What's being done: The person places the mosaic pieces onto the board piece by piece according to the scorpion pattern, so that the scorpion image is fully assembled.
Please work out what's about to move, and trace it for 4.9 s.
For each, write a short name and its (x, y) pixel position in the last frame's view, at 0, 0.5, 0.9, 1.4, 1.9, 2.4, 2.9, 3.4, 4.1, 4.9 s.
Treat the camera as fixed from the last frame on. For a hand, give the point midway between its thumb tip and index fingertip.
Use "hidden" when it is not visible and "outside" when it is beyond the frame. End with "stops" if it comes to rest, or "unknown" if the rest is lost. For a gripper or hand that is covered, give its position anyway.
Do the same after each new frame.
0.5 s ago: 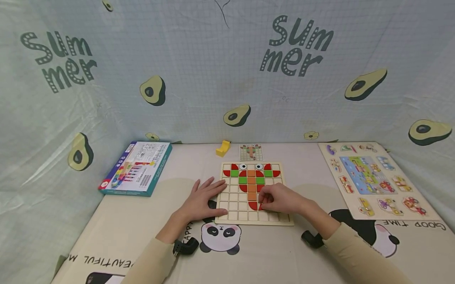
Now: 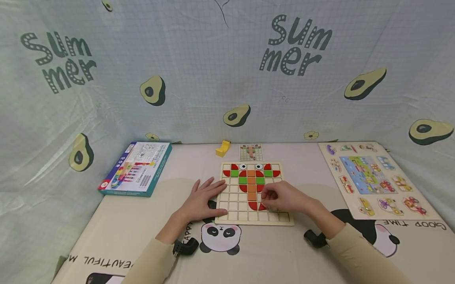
red triangle mosaic piece: hidden hidden (306, 205) (306, 205) (307, 205) (307, 204) (293, 206) (272, 211) (265, 214) (261, 216)
right hand: (260, 202) (275, 194) (289, 194) (303, 203) (304, 205) (303, 206) (289, 207) (269, 212) (262, 215) (260, 217)

